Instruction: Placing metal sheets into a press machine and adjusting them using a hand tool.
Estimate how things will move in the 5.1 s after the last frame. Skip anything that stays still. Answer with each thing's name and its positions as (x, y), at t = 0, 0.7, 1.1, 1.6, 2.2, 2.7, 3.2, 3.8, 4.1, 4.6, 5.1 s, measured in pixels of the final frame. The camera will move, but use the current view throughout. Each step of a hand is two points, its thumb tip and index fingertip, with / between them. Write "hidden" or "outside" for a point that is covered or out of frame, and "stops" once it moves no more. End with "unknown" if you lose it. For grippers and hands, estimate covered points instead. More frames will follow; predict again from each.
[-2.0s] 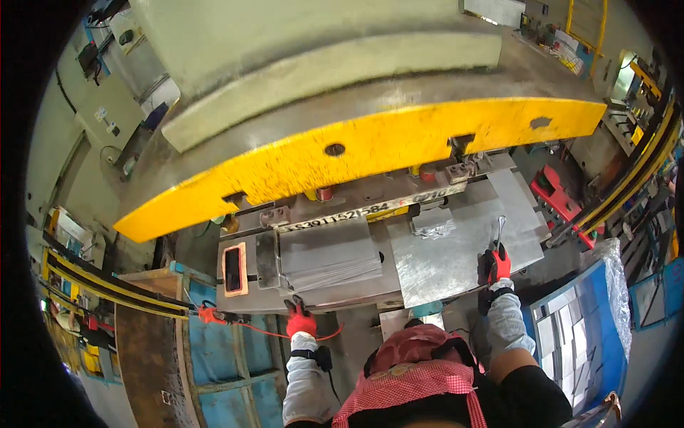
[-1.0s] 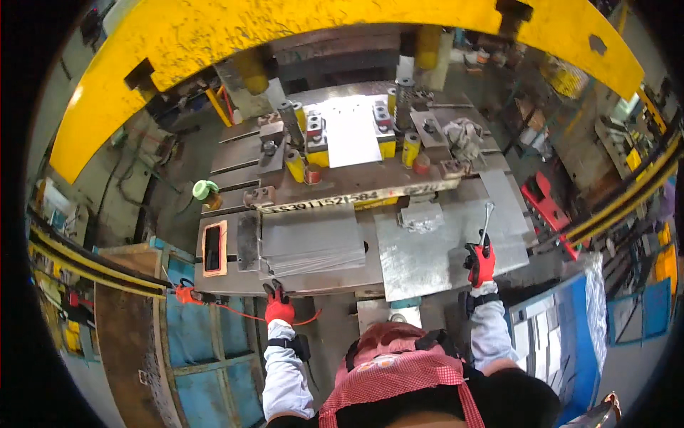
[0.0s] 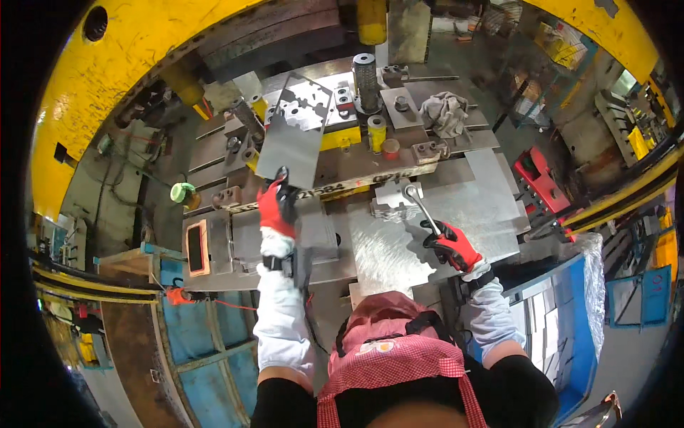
metal magnetic pickup tool: (424, 211) (351, 246) (342, 141) (333, 129) (484, 225) (480, 222) (482, 220) (478, 222) (476, 222) (406, 174) (360, 203)
rectangular metal sheet: (296, 131) (322, 227) (322, 151) (317, 137) (321, 136) (320, 133) (321, 133) (318, 133) (317, 133) (317, 142) (300, 239)
left hand: (292, 182)/(288, 174) (289, 187)/(300, 177) (273, 185)/(304, 178) (308, 180)/(320, 169) (310, 175)/(322, 166) (310, 173)/(321, 167) (310, 172)/(322, 166) (307, 175)/(320, 168) (306, 175)/(319, 168) (308, 197)/(322, 188) (282, 305)/(285, 287)
right hand: (436, 243)/(429, 225) (383, 280)/(368, 241) (364, 160)/(350, 153) (343, 146)/(340, 145) (469, 237)/(475, 232) (465, 236)/(475, 230) (465, 237)/(478, 229) (462, 236)/(477, 228) (461, 237)/(474, 229) (400, 207)/(408, 187) (379, 230)/(369, 217)

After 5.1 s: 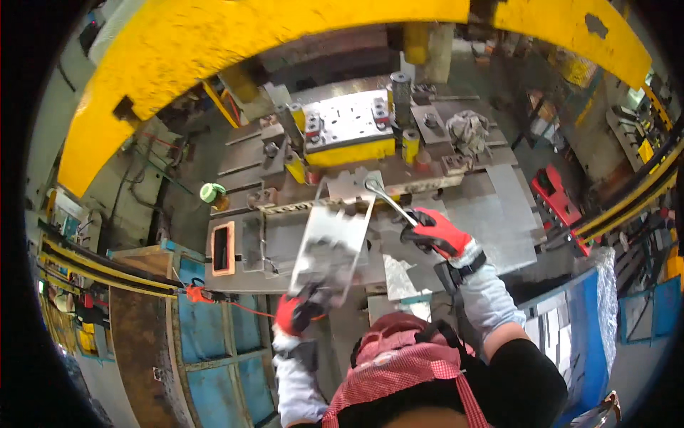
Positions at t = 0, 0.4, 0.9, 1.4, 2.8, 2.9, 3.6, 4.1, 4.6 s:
metal magnetic pickup tool: (395, 207) (453, 227) (378, 222) (358, 226) (386, 196) (380, 194) stops
rectangular metal sheet: (333, 242) (152, 366) hidden hidden hidden hidden hidden hidden hidden
rectangular metal sheet: (291, 235) (291, 235) (291, 235) (303, 228) (351, 147) (345, 148) (348, 147) stops
small stamped metal plate: (354, 186) (424, 212) (423, 211) (423, 211) hidden hidden hidden hidden hidden
left hand: (311, 305)/(316, 287) (189, 379)/(191, 370) (315, 318)/(318, 310) (322, 249)/(338, 242) (340, 179)/(354, 188) (334, 179)/(350, 187) (339, 179)/(360, 182) stops
right hand: (413, 232)/(403, 220) (463, 249)/(455, 241) (398, 241)/(392, 231) (381, 246)/(373, 235) (402, 222)/(395, 212) (397, 224)/(391, 211) (397, 219)/(392, 211) (398, 225)/(390, 212) (396, 223)/(389, 204)

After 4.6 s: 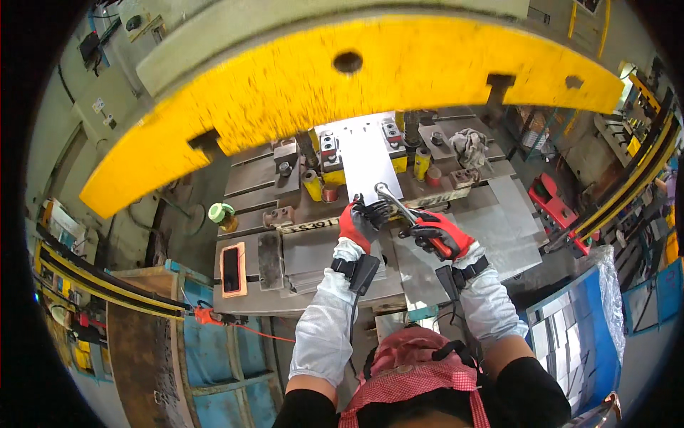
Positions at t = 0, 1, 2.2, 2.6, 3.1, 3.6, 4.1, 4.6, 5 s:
metal magnetic pickup tool: (401, 208) (401, 209) (461, 230) (494, 235) stops
rectangular metal sheet: (368, 163) (368, 166) (358, 155) (358, 152) stops
left hand: (355, 196)/(378, 198) (356, 197)/(373, 198) (348, 184)/(360, 181) (344, 183)/(361, 180) (297, 315)/(278, 304) (306, 317)/(294, 303) stops
right hand: (417, 232)/(408, 216) (421, 233)/(415, 230) (472, 253)/(467, 242) (489, 251)/(489, 250) stops

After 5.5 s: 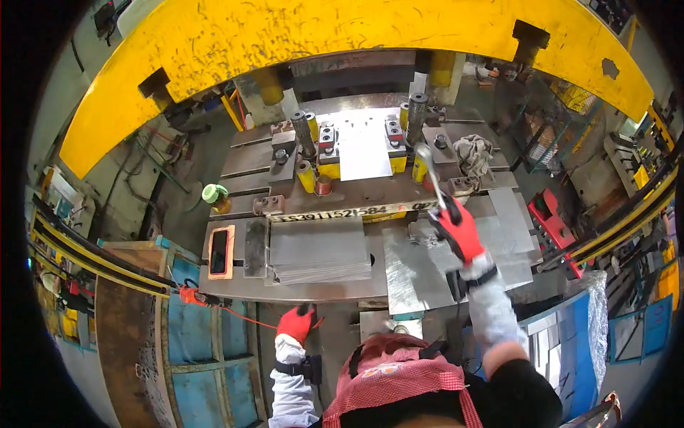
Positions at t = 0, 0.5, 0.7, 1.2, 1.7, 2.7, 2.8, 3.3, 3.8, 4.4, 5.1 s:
metal magnetic pickup tool: (435, 182) (414, 155) (456, 237) (406, 247) (403, 210) (449, 207) (465, 218) (489, 247) (493, 247) stops
rectangular metal sheet: (362, 148) (358, 154) (355, 151) (325, 252) (379, 209) (366, 160) (367, 162) (366, 161) (367, 161) (367, 160) hidden
small stamped metal plate: hidden (380, 135) (429, 217) (430, 229) stops
left hand: (311, 311)/(304, 306) (357, 169)/(370, 167) (347, 181)/(353, 179) (296, 213)/(295, 205) (308, 206)/(334, 204) (358, 196)/(373, 192) stops
right hand: (437, 216)/(440, 198) (427, 190)/(425, 188) (464, 263)/(459, 248) (442, 277)/(436, 240) (423, 238)/(413, 230) (448, 233)/(451, 218) (463, 242)/(467, 230) (481, 261)/(480, 263) (486, 259)/(483, 263) stops

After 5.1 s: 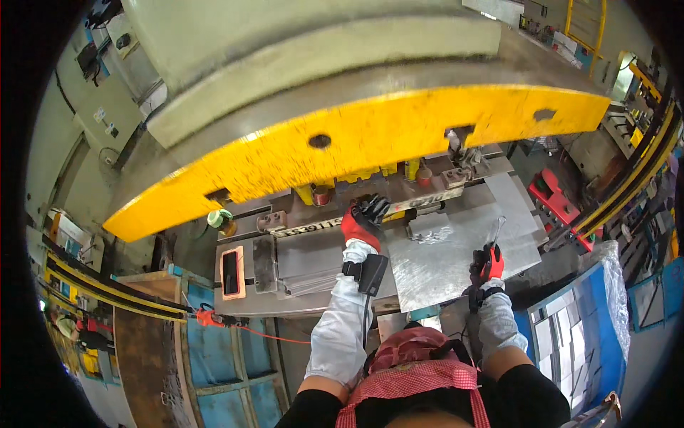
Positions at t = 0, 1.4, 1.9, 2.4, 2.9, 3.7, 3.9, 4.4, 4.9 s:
metal magnetic pickup tool: (497, 234) (373, 177) (449, 242) (424, 234) (369, 222) (375, 233) (401, 261) (409, 205) (397, 203)
rectangular metal sheet: hidden (358, 204) (198, 370) hidden hidden hidden hidden hidden hidden
rectangular metal sheet: (315, 254) (315, 254) (315, 254) (315, 254) (315, 247) (325, 254) (328, 262) (363, 169) (354, 167)
small stamped metal plate: hidden (355, 165) (426, 226) stops
left hand: (354, 200)/(369, 196) (372, 258)/(374, 255) (238, 400)/(236, 392) (290, 351)/(290, 344) (345, 283)/(358, 269) (343, 273)/(348, 272) (352, 300)/(350, 292) (352, 195)/(354, 183) (346, 197)/(359, 193)
right hand: (490, 246)/(489, 247) (390, 194)/(385, 188) (471, 263)/(459, 252) (447, 251)/(435, 240) (398, 234)/(389, 229) (403, 245)/(389, 232) (431, 272)/(414, 261) (434, 234)/(422, 221) (421, 228)/(414, 222)

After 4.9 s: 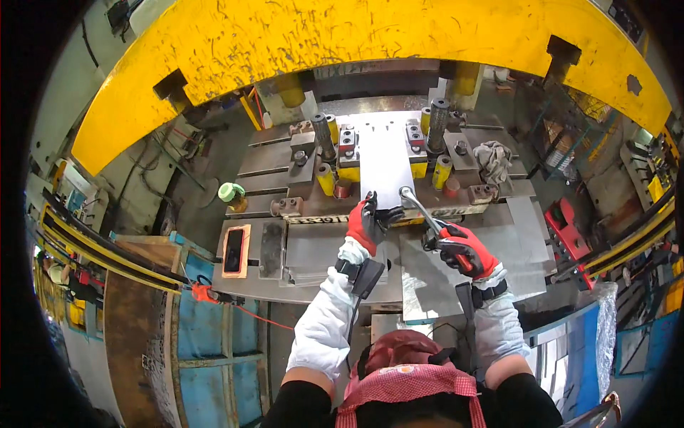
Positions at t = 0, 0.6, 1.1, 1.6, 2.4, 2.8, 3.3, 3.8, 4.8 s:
metal magnetic pickup tool: (423, 212) (498, 248) (504, 265) (504, 264) (505, 252) (400, 146) (471, 246) (478, 257) (494, 263)
rectangular metal sheet: (385, 166) (386, 166) (385, 166) (387, 164) (388, 165) (384, 170) (383, 169) (383, 150) (383, 150)
left hand: (369, 194)/(383, 193) (372, 193)/(384, 190) (370, 191)/(382, 190) (371, 192)/(382, 188) (371, 190)/(383, 187) (367, 192)/(379, 189) (364, 198)/(375, 197) (365, 167)/(374, 168) (289, 306)/(270, 296)
right hand: (443, 242)/(436, 234) (487, 267)/(497, 254) (492, 281)/(506, 272) (491, 283)/(505, 274) (488, 276)/(502, 262) (406, 170)/(403, 162) (480, 275)/(475, 257) (479, 278)/(479, 264) (488, 277)/(489, 276)

